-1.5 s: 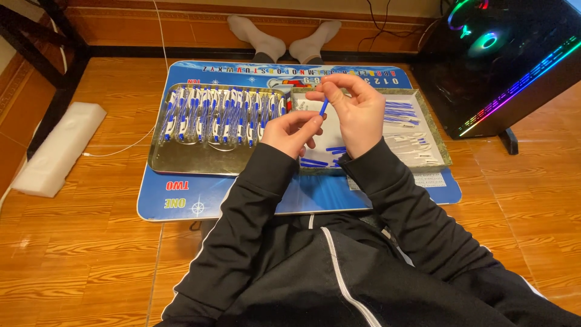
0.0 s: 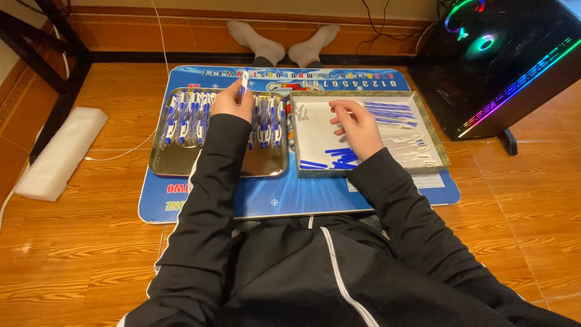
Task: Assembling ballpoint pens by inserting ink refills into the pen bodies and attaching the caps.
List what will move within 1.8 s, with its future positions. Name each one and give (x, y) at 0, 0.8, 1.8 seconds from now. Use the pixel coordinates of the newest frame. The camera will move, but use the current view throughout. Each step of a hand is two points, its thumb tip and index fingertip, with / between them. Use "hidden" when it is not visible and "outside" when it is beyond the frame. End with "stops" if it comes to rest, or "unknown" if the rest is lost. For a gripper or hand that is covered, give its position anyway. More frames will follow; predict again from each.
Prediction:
left hand: (252, 90)/(244, 82) (263, 118)/(261, 115) (265, 124)/(274, 118)
right hand: (338, 108)/(331, 105) (367, 109)/(364, 108) (391, 144)/(390, 138)

